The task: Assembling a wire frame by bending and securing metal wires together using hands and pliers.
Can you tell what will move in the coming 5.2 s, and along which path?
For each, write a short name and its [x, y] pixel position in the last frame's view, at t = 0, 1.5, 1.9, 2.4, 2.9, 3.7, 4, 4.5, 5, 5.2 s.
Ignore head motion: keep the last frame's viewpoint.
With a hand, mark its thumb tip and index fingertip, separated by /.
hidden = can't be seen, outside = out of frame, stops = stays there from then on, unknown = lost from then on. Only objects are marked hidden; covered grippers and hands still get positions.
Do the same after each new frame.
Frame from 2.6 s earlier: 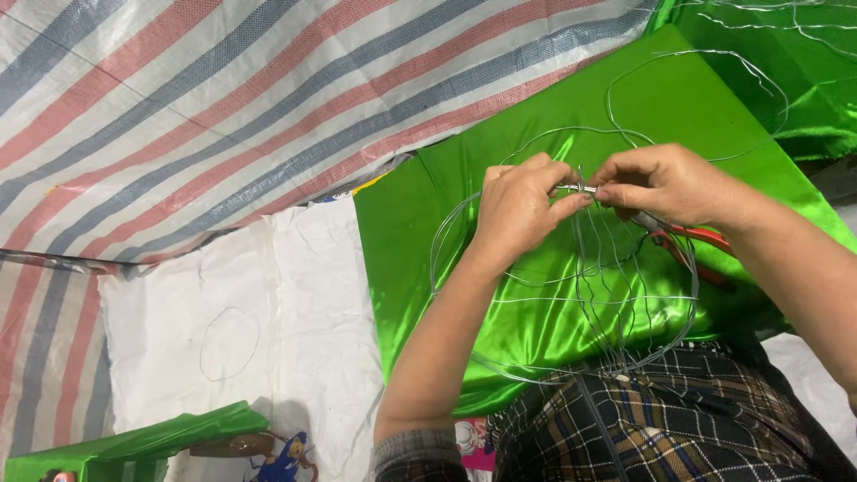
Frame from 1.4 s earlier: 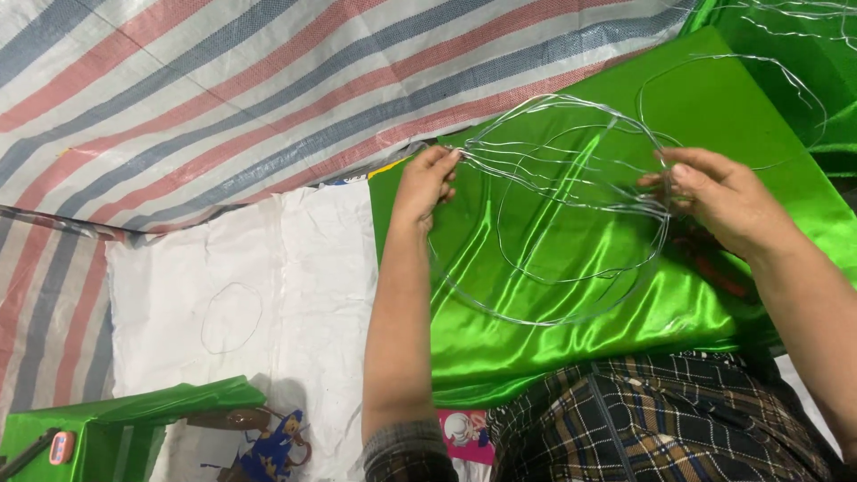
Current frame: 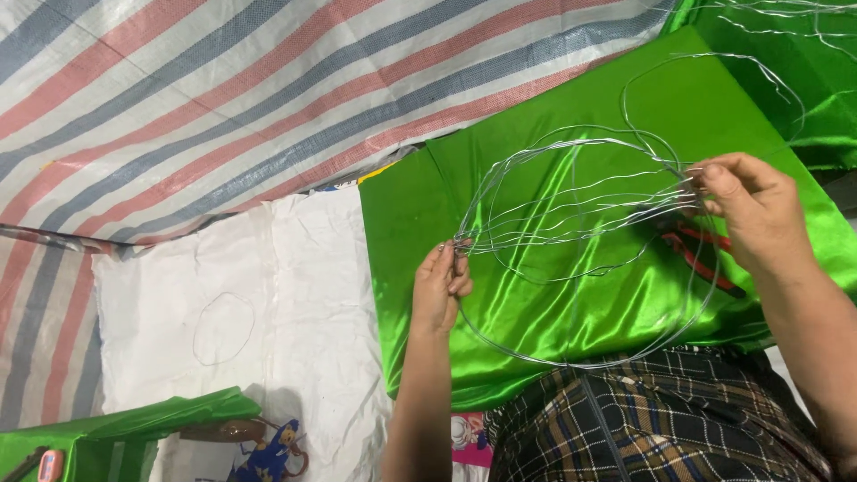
round silver wire frame with cross wires: [583, 241] [601, 232] [601, 237] [619, 232] [623, 234] [613, 244] [607, 249] [612, 248] [615, 243] [617, 243]
left hand: [450, 248]/[466, 245] [475, 245]/[470, 246] [475, 249]/[470, 247] [487, 259]/[486, 247] [498, 256]/[486, 255] [485, 247]/[483, 242] [483, 248]/[488, 247] [466, 244]/[486, 245] [477, 236]/[500, 245] [470, 237]/[490, 240]
right hand: [706, 171]/[699, 172] [712, 183]/[708, 165] [718, 178]/[719, 167] [742, 169]/[743, 149] [743, 177]/[724, 180] [727, 199]/[728, 188] [717, 211]/[712, 205] [727, 220]/[722, 214] [737, 216]/[733, 206] [736, 209]/[737, 193]

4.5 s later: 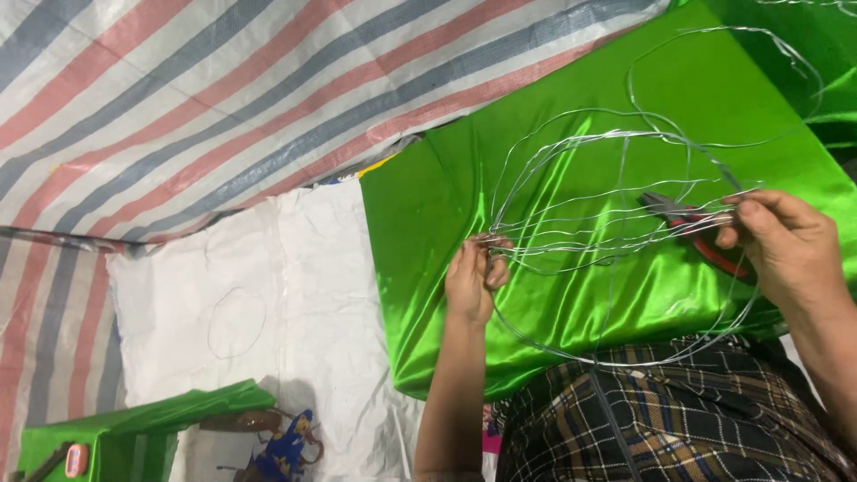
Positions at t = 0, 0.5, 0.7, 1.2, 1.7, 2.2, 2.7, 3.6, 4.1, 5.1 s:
round silver wire frame with cross wires: [619, 241] [622, 236] [624, 235] [631, 236] [622, 239] [621, 243] [617, 242] [622, 244] [625, 249] [642, 225]
left hand: [468, 239]/[488, 240] [478, 232]/[502, 240] [472, 233]/[493, 236] [493, 237]/[507, 236] [457, 237]/[482, 242] [460, 240]/[483, 248] [461, 242]/[484, 250] [472, 237]/[498, 244] [467, 247]/[491, 253] [480, 236]/[493, 219]
right hand: [741, 209]/[736, 203] [751, 204]/[748, 194] [751, 198]/[752, 180] [768, 164]/[773, 165] [762, 221]/[750, 189] [738, 224]/[749, 194] [722, 211]/[731, 199] [762, 199]/[772, 199] [810, 171]/[800, 177] [783, 183]/[773, 154]

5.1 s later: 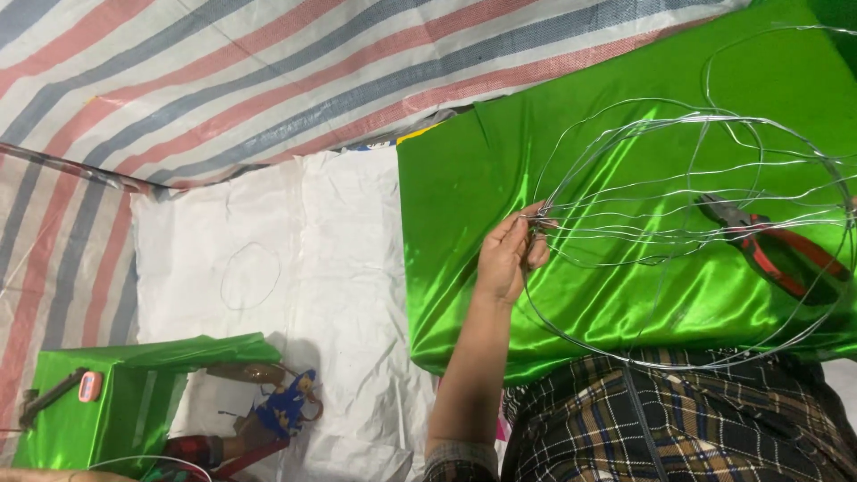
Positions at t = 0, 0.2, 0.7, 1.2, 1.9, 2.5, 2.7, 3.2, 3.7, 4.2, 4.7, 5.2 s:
round silver wire frame with cross wires: [694, 230] [693, 231] [677, 248] [673, 249] [674, 248] [668, 241] [667, 242] [669, 235] [667, 229] [652, 238] [642, 244] [638, 246]
left hand: [520, 221]/[536, 204] [526, 221]/[539, 203] [524, 228]/[529, 221] [521, 232]/[526, 227] [525, 231]/[529, 225] [518, 229]/[524, 223] [512, 225]/[525, 223] [524, 218]/[538, 217] [521, 214]/[533, 208] [519, 210]/[529, 210] [517, 213]/[524, 215] [510, 217]/[515, 227]
right hand: [856, 205]/[850, 173] [845, 221]/[851, 184] outside [798, 240]/[797, 216] [793, 221]/[795, 236] [830, 208]/[829, 172] [828, 203]/[823, 161] [827, 167]/[790, 163] [803, 172]/[776, 186] [789, 182]/[776, 200] [796, 192]/[754, 193] [774, 211]/[748, 207]

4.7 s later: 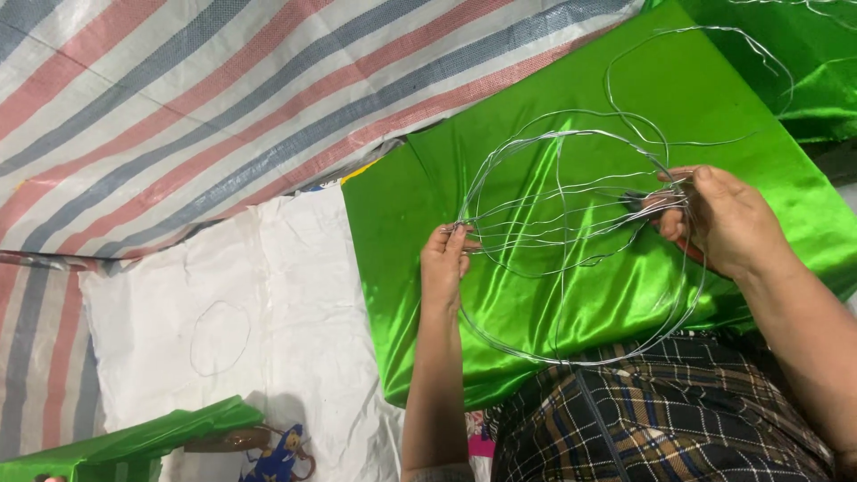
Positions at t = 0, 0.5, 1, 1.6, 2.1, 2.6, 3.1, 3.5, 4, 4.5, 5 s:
round silver wire frame with cross wires: [578, 238] [576, 241] [569, 254] [572, 253] [581, 224] [589, 223] [585, 238] [582, 243] [580, 246] [575, 247] [568, 245]
left hand: [462, 229]/[469, 229] [457, 233]/[464, 242] [455, 257]/[466, 264] [466, 272]/[471, 268] [466, 255]/[467, 236] [459, 238]/[466, 231] [469, 248]/[468, 256] [476, 254]/[468, 254] [471, 253]/[472, 240] [467, 255]/[469, 234] [463, 256]/[468, 236]
right hand: [696, 171]/[664, 176] [680, 190]/[661, 190] [666, 205]/[647, 206] [678, 203]/[669, 196] [698, 185]/[690, 180] [714, 190]/[697, 184] [704, 197]/[688, 192] [677, 215]/[674, 204] [674, 215]/[677, 208] [668, 208]/[670, 198] [675, 200]/[678, 202]

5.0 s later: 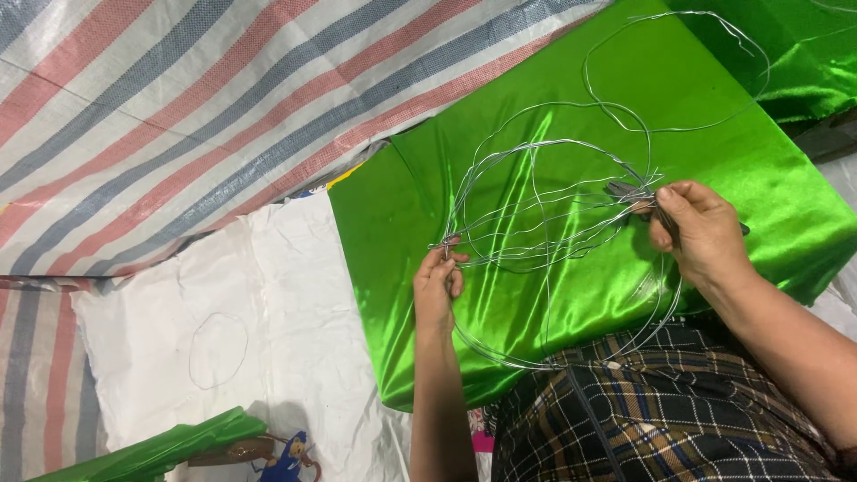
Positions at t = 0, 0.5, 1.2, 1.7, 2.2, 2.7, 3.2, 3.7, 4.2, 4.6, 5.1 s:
round silver wire frame with cross wires: [556, 245] [562, 246] [550, 176] [544, 186] [543, 190] [542, 190] [546, 184] [549, 186] [552, 188] [528, 181] [527, 132]
left hand: [452, 261]/[457, 241] [467, 266]/[460, 240] [453, 200]/[450, 187] [446, 202]/[452, 199] [443, 203]/[447, 200] [440, 203]/[443, 203] [442, 204]/[445, 198] [443, 206]/[445, 197] [447, 206]/[449, 197] [426, 206]/[430, 200] [417, 209]/[425, 200]
right hand: [659, 195]/[663, 196] [657, 209]/[670, 199] [626, 107]/[632, 104] [611, 123]/[622, 118] [626, 133]/[633, 129] [629, 139]/[631, 127] [583, 124]/[615, 108] [578, 137]/[617, 128] [597, 118]/[625, 117] [621, 153]/[625, 128] [644, 169]/[616, 159]

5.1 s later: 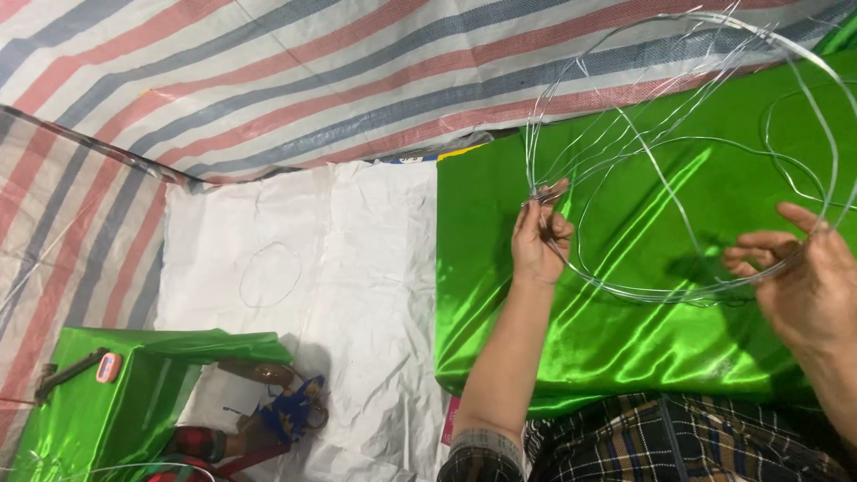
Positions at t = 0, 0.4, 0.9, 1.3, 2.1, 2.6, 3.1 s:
round silver wire frame with cross wires: [690, 154] [719, 154] [728, 171] [728, 180] [722, 188] [683, 181] [658, 233]
left hand: [533, 199]/[546, 193] [561, 208]/[560, 205] [564, 214]/[562, 208] [571, 218]/[567, 214] [540, 206]/[561, 202] [525, 200]/[541, 186] [524, 195]/[542, 195]
right hand: [816, 229]/[782, 209] outside/[854, 192] outside/[854, 198] outside/[854, 204] outside/[844, 214] [787, 266]/[770, 250] [850, 180]/[826, 152]

